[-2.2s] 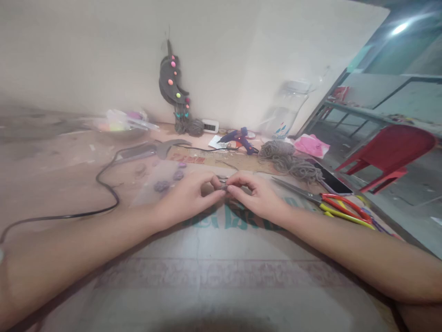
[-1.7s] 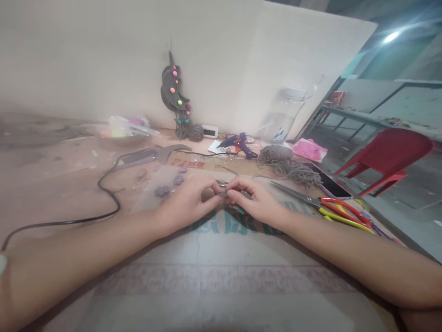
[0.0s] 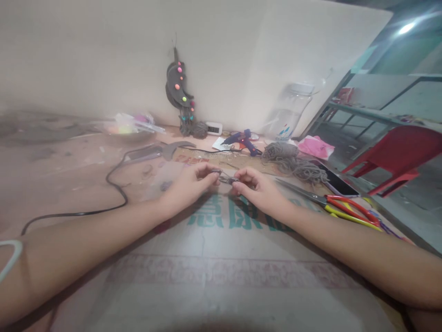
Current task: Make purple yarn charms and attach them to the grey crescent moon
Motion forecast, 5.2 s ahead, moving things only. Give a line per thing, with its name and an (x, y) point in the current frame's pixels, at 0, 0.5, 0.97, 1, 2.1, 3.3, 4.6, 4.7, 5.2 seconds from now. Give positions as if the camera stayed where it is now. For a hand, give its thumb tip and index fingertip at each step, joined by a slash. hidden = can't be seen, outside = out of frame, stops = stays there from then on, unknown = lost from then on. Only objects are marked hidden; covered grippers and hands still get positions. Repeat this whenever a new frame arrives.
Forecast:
purple and grey yarn charm: (224, 178) (223, 176) (222, 174) (222, 174) (162, 153) hidden hidden hidden (147, 169)
left hand: (220, 174)/(221, 175) (224, 175)/(226, 170) (221, 174)/(222, 174) (221, 174)/(221, 174) (161, 151)/(171, 151) (161, 170)/(168, 175) (203, 179)/(204, 183) (206, 179)/(207, 184) (209, 180)/(210, 183)
right hand: (232, 184)/(235, 182) (235, 180)/(225, 175) (230, 191)/(219, 174) (230, 191)/(219, 174) (232, 192)/(223, 189) (232, 191)/(224, 189) (243, 180)/(239, 175) (249, 171)/(244, 166) (242, 173)/(244, 170)

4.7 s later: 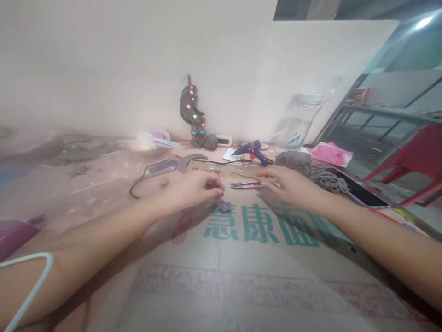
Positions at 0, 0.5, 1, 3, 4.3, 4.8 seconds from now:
grey yarn strand: (242, 175) (242, 175) (259, 175) (227, 131) (210, 146) (211, 143)
left hand: (220, 192)/(220, 196) (222, 192)/(223, 195) (225, 194)/(233, 192) (132, 103)/(121, 106) (133, 105)/(120, 98) unknown
right hand: (261, 183)/(255, 177) (254, 184)/(256, 181) (264, 175)/(261, 180) (318, 153)/(318, 155) (279, 169)/(273, 171) (323, 150)/(323, 157)

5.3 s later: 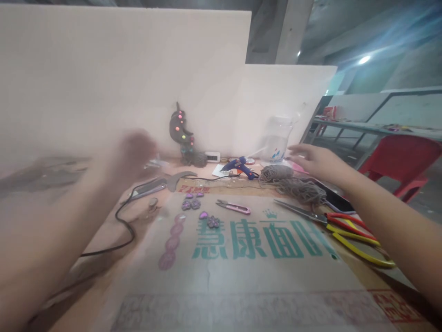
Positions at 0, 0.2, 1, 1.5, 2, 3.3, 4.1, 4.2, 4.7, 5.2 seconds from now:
purple and grey flower charm: (213, 222) (213, 222) (213, 222) (213, 222) (213, 222) hidden hidden hidden hidden (219, 208)
grey yarn strand: (221, 160) (236, 188) (242, 196) (232, 227) (229, 223) (227, 231) (229, 228) (228, 233) hidden hidden
left hand: (147, 134)/(157, 149) (207, 181)/(206, 190) (212, 199)/(207, 206) (224, 223)/(227, 229) (208, 201)/(208, 202) (215, 213)/(222, 211) (216, 217)/(224, 214) (216, 216)/(224, 214) (213, 205)/(215, 201) (217, 208)/(221, 203)
right hand: (290, 160)/(288, 154) (259, 189)/(252, 155) (277, 192)/(278, 198) (234, 231)/(221, 205) (236, 221)/(236, 224) (232, 229)/(231, 232) (236, 226)/(233, 230) (237, 225)/(233, 228) (240, 215)/(233, 206) (244, 198)/(238, 197)

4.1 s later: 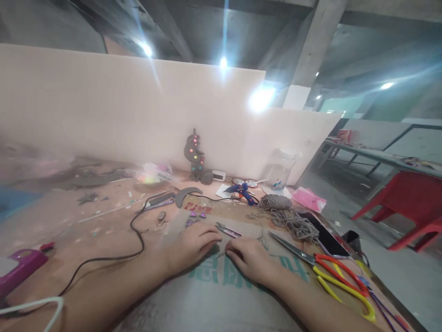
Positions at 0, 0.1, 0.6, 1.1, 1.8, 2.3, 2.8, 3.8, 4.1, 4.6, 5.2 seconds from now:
purple and grey flower charm: hidden hidden hidden (217, 235) (218, 234) (220, 236) (212, 227) (212, 223) stops
grey yarn strand: (223, 255) (222, 259) hidden hidden hidden hidden (235, 246) (226, 247) (225, 251) (226, 248) (223, 249)
left hand: (213, 243)/(221, 241) (214, 242)/(220, 241) (212, 232)/(214, 226) (215, 235)/(219, 230) (214, 234)/(219, 231) (219, 240)/(222, 232) (211, 226)/(212, 230) (211, 223)/(211, 226) (211, 225)/(211, 229) (211, 237)/(218, 225) (221, 248)/(221, 248)
right hand: (229, 254)/(226, 256) (230, 253)/(226, 255) (234, 245)/(229, 234) (240, 229)/(235, 226) (234, 237)/(231, 236) (225, 239)/(225, 243) (239, 221)/(238, 220) (226, 241)/(226, 240) (225, 252)/(228, 253) (231, 241)/(228, 246) (226, 245)/(222, 248)

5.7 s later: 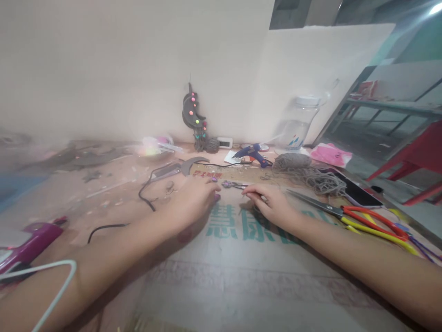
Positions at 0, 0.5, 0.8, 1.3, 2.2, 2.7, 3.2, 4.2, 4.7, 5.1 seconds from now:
small purple charm piece: hidden (216, 194) (228, 197) (227, 194) (228, 194) (229, 194) (229, 195) (228, 191) stops
grey yarn strand: (245, 203) (240, 207) (239, 209) (242, 208) (254, 208) stops
blue hot glue gun: (251, 151) (251, 151) (251, 151) (251, 151) (251, 151) (251, 152) (253, 151) (269, 183) (265, 188) (264, 187)
left hand: (219, 194)/(222, 193) (217, 197)/(220, 200) (228, 196)/(228, 197) (229, 193)/(227, 198) (228, 193)/(226, 198) stops
right hand: (249, 194)/(242, 196) (244, 200)/(238, 202) (244, 204)/(239, 208) (245, 200)/(241, 202) (266, 167)/(265, 169) (256, 159)/(257, 152) (253, 158)/(255, 155) (259, 194)/(256, 195) (258, 199)/(258, 202) (257, 198)/(265, 204)

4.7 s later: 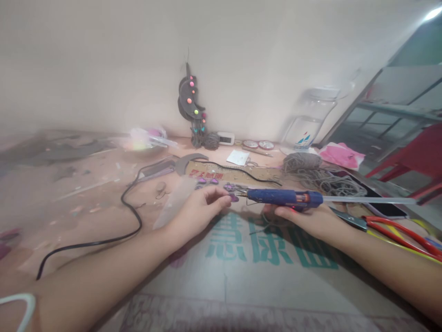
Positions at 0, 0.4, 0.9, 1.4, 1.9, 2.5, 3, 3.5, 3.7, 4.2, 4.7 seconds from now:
blue hot glue gun: (284, 197) (282, 196) (282, 198) (282, 198) (282, 198) (288, 192) (282, 138) (255, 147) (255, 150) stops
right hand: (271, 209)/(269, 211) (270, 208)/(278, 214) (268, 208)/(268, 206) (269, 208)/(267, 206) (268, 209)/(267, 207) (279, 201)/(277, 214) (275, 149)/(276, 153) (252, 155)/(255, 153) (258, 157)/(260, 154) (265, 242)/(255, 216) (263, 210)/(260, 218)

